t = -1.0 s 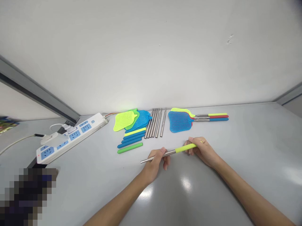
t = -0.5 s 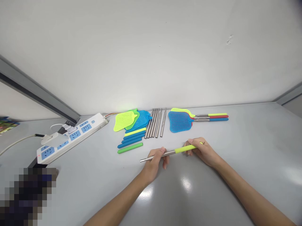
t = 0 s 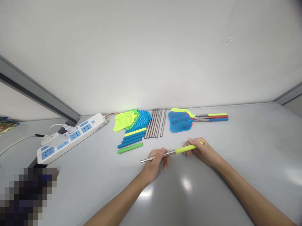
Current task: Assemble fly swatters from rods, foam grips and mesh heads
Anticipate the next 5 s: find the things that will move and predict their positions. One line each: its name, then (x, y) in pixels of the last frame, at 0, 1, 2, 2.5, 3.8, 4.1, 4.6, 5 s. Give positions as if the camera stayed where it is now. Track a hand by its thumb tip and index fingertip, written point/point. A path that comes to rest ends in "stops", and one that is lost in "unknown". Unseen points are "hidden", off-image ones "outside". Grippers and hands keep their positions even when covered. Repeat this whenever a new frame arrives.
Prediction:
right hand: (188, 139)/(190, 155) (187, 140)/(188, 156) (187, 141)/(187, 157) (188, 139)/(186, 153) (188, 136)/(185, 145) stops

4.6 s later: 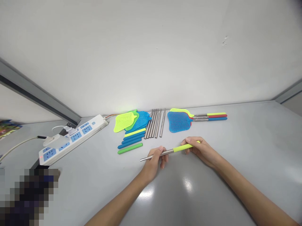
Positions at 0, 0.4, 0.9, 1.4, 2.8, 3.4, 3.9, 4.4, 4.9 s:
left hand: (162, 147)/(167, 163) (163, 148)/(168, 163) (165, 148)/(168, 164) (167, 150)/(169, 166) (167, 150)/(169, 166) (168, 150)/(170, 166) (168, 150)/(170, 166) (172, 154)/(172, 168) (168, 151)/(172, 167)
right hand: (186, 138)/(183, 147) (187, 138)/(183, 145) (187, 138)/(182, 144) (187, 137)/(183, 144) (187, 137)/(184, 143) (188, 137)/(185, 143) (188, 136)/(185, 142) (187, 137)/(183, 143) (184, 147)/(180, 151)

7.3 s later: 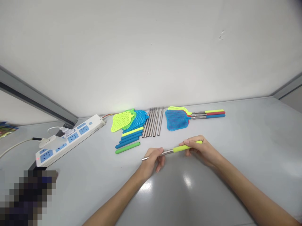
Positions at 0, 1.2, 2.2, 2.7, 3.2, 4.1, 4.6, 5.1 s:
metal rod with yellow foam grip: (172, 151) (171, 159) (168, 166) (166, 165) (173, 152) (172, 165) (170, 168) (171, 172)
left hand: (161, 147)/(162, 167) (165, 151)/(158, 169) (168, 157)/(166, 175) (168, 156)/(168, 176) (176, 167)/(168, 185) (167, 166)/(166, 171) (166, 170)/(167, 178) (168, 171)/(165, 185)
right hand: (184, 142)/(179, 147) (180, 155)/(180, 165) (176, 160)/(177, 174) (173, 160)/(176, 174) (180, 150)/(183, 161) (181, 164)/(183, 172) (177, 168)/(186, 174) (177, 172)/(193, 171)

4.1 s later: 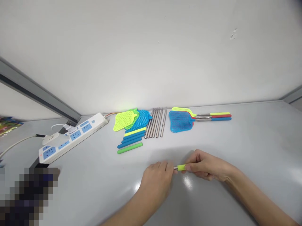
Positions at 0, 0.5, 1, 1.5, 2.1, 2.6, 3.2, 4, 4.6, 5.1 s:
metal rod with yellow foam grip: (176, 168) (174, 172) (174, 176) (174, 174) (172, 166) (170, 158) (174, 147) (178, 145) stops
left hand: (170, 169)/(169, 174) (169, 173)/(169, 181) (171, 174)/(168, 189) (171, 174)/(168, 186) (172, 167)/(170, 173) (167, 159)/(167, 161) (161, 152)/(165, 150) (132, 131)/(130, 124) (132, 131)/(134, 128) (133, 131)/(132, 125)
right hand: (186, 168)/(187, 177) (181, 172)/(191, 179) (181, 176)/(198, 176) (181, 175)/(193, 180) (181, 164)/(188, 173) (185, 152)/(179, 159) (190, 144)/(182, 141) (190, 140)/(182, 140) stops

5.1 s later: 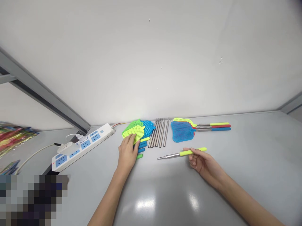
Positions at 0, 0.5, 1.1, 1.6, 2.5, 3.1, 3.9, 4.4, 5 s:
metal rod with yellow foam grip: (181, 153) (184, 152) (198, 140) (199, 137) (203, 140) (199, 141) (210, 147) (213, 154) (214, 155)
yellow mesh swatter head: (134, 132) (145, 132) (155, 137) (158, 139) (160, 142) (157, 146) (165, 162) stops
left hand: (139, 140)/(137, 135) (145, 143)/(147, 134) (155, 153)/(159, 140) (158, 155)/(161, 142) (161, 161)/(168, 149) (153, 149)/(142, 138) (168, 159)/(170, 152) stops
right hand: (193, 148)/(185, 149) (197, 145)/(189, 143) (210, 135)/(202, 136) (211, 135)/(202, 134) (214, 134)/(206, 136) (210, 136)/(203, 138) (202, 140)/(200, 150) (193, 148)/(188, 161) (192, 150)/(178, 149)

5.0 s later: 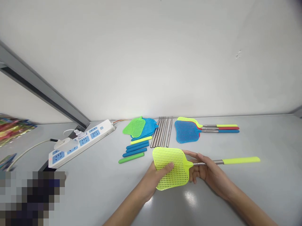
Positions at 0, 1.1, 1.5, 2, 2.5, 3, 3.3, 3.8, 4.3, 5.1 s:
yellow mesh swatter head: (171, 168) (173, 171) (173, 169) (174, 170) (175, 173) (176, 174) (176, 173) (175, 173) stops
left hand: (173, 163)/(175, 155) (179, 166)/(180, 158) (175, 164)/(178, 157) (178, 166)/(179, 159) (179, 169)/(179, 163) (182, 172)/(180, 163) (181, 169)/(180, 161) (180, 169)/(180, 161) (181, 169)/(179, 161) (170, 162)/(173, 161)
right hand: (199, 153)/(183, 151) (195, 154)/(179, 156) (198, 153)/(194, 165) (200, 155)/(211, 172) (198, 158)/(209, 175) (198, 157)/(209, 174) (197, 156)/(207, 175) (198, 154)/(205, 173) stops

